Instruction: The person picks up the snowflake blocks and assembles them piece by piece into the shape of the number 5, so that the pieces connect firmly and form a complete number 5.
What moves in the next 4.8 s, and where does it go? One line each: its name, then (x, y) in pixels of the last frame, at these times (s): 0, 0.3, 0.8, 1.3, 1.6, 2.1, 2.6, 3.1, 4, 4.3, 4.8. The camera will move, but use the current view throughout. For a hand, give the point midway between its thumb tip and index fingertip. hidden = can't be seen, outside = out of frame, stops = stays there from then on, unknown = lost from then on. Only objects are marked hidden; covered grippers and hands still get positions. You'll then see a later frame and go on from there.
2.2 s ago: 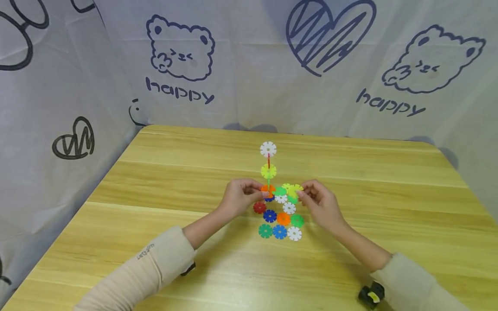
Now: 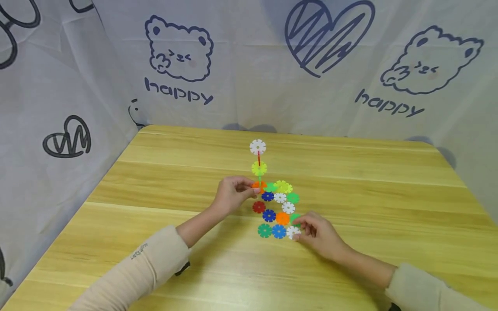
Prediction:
multicolored snowflake block assembly: (260, 184) (261, 186) (261, 186) (261, 186) (262, 186) (260, 188) (263, 187) (262, 188) (267, 195) (268, 191) (263, 185)
yellow snowflake block: (285, 187) (285, 190) (283, 190) (283, 188) (283, 189) (284, 191) (285, 190) (285, 189) (290, 200) (290, 196) (284, 188)
white snowflake block: (293, 232) (293, 233) (295, 234) (301, 227) (300, 217) (300, 202) (297, 193) (297, 194) (300, 202) (300, 197) (296, 190)
right hand: (288, 228) (287, 229) (289, 230) (298, 221) (300, 213) (299, 199) (297, 188) (296, 189) (296, 195) (296, 192) (297, 185)

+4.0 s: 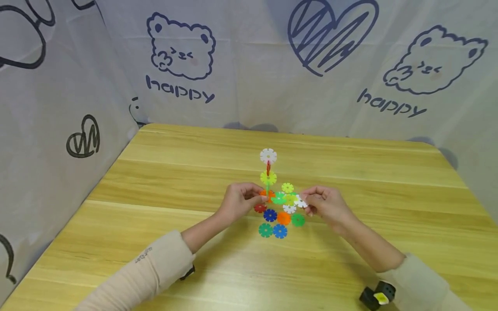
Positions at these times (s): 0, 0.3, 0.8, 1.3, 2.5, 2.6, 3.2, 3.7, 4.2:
multicolored snowflake block assembly: (268, 194) (269, 191) (264, 184) (255, 183) stops
yellow snowflake block: (291, 200) (292, 195) (286, 187) (277, 186) (276, 188) stops
white snowflake block: (301, 201) (302, 197) (297, 190) (289, 187) (287, 189) stops
green snowflake block: (298, 220) (298, 220) (298, 220) (298, 220) (300, 218) (300, 218) (302, 214) (304, 198) (304, 192)
left hand: (264, 195) (265, 193) (260, 188) (252, 187) stops
right hand: (298, 194) (298, 191) (299, 184) (299, 195) (294, 216) (294, 216) (301, 210) (303, 195) (302, 190)

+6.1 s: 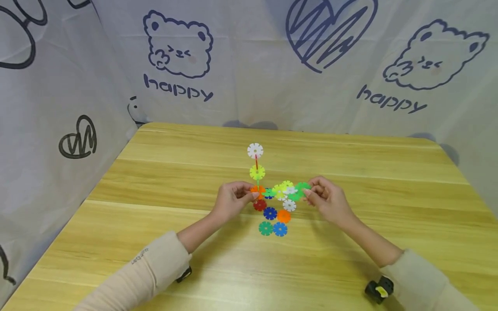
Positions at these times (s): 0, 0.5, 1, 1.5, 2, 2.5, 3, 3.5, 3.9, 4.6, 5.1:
multicolored snowflake block assembly: (258, 189) (259, 189) (257, 190) (255, 189) (256, 183) (260, 174) (264, 167) (267, 156) (267, 153) (265, 148) (257, 149)
yellow snowflake block: (280, 192) (281, 191) (280, 192) (277, 194) (278, 189) (273, 191) (271, 187) (272, 176) (270, 173) (265, 169) (258, 169)
white snowflake block: (291, 191) (291, 191) (291, 191) (289, 196) (288, 194) (283, 200) (277, 198) (274, 187) (272, 184) (267, 180) (260, 180)
green snowflake block: (303, 189) (304, 189) (302, 190) (300, 193) (301, 194) (288, 209) (279, 209) (277, 199) (274, 195) (268, 191) (262, 191)
left hand: (256, 192) (256, 191) (256, 193) (255, 192) (254, 185) (256, 173) (261, 163) (262, 180) (266, 194) (261, 189) (255, 190)
right hand: (301, 189) (301, 189) (299, 188) (297, 193) (296, 191) (288, 207) (281, 210) (278, 201) (274, 197) (276, 194) (279, 208)

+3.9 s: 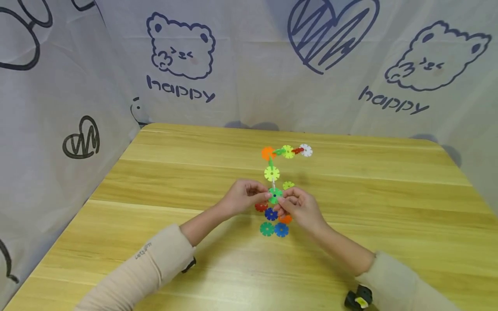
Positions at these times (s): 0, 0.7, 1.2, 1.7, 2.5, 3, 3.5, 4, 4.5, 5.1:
multicolored snowflake block assembly: (268, 154) (266, 149) (259, 149) (262, 150) (264, 152) (268, 153) (272, 153) (279, 156) (274, 156) (259, 152)
yellow snowflake block: (272, 174) (267, 170) (260, 170) (262, 172) (264, 174) (268, 174) (271, 175) (274, 178) (272, 179) (261, 173)
white snowflake block: (274, 185) (269, 181) (262, 181) (263, 183) (264, 185) (268, 186) (271, 186) (274, 189) (273, 190) (263, 184)
green snowflake block: (275, 196) (270, 191) (263, 191) (265, 193) (265, 195) (269, 197) (271, 197) (274, 200) (274, 201) (267, 195)
orange snowflake block: (286, 219) (286, 219) (286, 219) (286, 217) (291, 217) (292, 205) (288, 200) (286, 202) (285, 201) (278, 191)
left hand: (268, 194) (263, 190) (257, 190) (258, 191) (259, 193) (262, 195) (266, 195) (267, 197) (268, 199) (262, 193)
right hand: (276, 198) (278, 195) (281, 209) (281, 213) (288, 212) (289, 200) (284, 194) (281, 197) (279, 195) (285, 192)

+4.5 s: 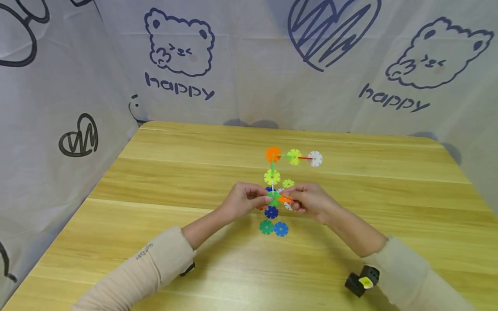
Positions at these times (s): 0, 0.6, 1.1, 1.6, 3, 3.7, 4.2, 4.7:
multicolored snowflake block assembly: (274, 155) (259, 150) (254, 148) (256, 148) (255, 148) (258, 151) (264, 152) (270, 153)
yellow snowflake block: (272, 177) (261, 172) (256, 169) (257, 169) (256, 170) (258, 172) (263, 174) (268, 174)
white snowflake block: (273, 188) (263, 182) (259, 179) (260, 180) (258, 181) (260, 183) (264, 185) (268, 186)
green snowflake block: (274, 200) (267, 193) (261, 189) (261, 191) (260, 192) (261, 193) (264, 195) (268, 196)
orange snowflake block: (286, 200) (278, 190) (272, 187) (272, 188) (271, 190) (272, 193) (276, 196) (278, 197)
light blue snowflake block: (281, 229) (281, 229) (281, 229) (281, 229) (285, 227) (288, 210) (289, 197) (290, 197)
left hand: (268, 197) (262, 192) (256, 189) (257, 190) (256, 190) (257, 193) (260, 195) (262, 195)
right hand: (279, 193) (285, 190) (281, 214) (276, 225) (283, 221) (288, 205) (289, 194) (289, 194)

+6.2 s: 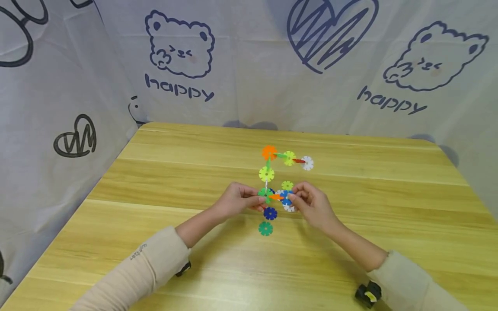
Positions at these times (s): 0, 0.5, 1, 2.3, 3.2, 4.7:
multicolored snowflake block assembly: (269, 153) (259, 148) (256, 148) (258, 148) (256, 142) (254, 146)
yellow snowflake block: (266, 175) (256, 168) (253, 169) (255, 170) stops
white snowflake block: (266, 185) (256, 179) (253, 180) (255, 181) (257, 174) (259, 177)
green snowflake block: (265, 195) (256, 190) (253, 190) (254, 191) (257, 185) (259, 188)
orange snowflake block: (275, 197) (267, 190) (264, 190) (264, 192) (268, 185) (271, 186)
light blue snowflake block: (286, 198) (278, 190) (275, 190) (275, 192) (279, 184) (281, 183)
white snowflake block: (289, 207) (289, 207) (289, 207) (297, 204) (296, 192) (292, 189)
left hand: (263, 199) (253, 193) (251, 193) (251, 192) (256, 187) (259, 191)
right hand: (286, 194) (291, 196) (288, 204) (295, 200) (292, 193) (288, 193)

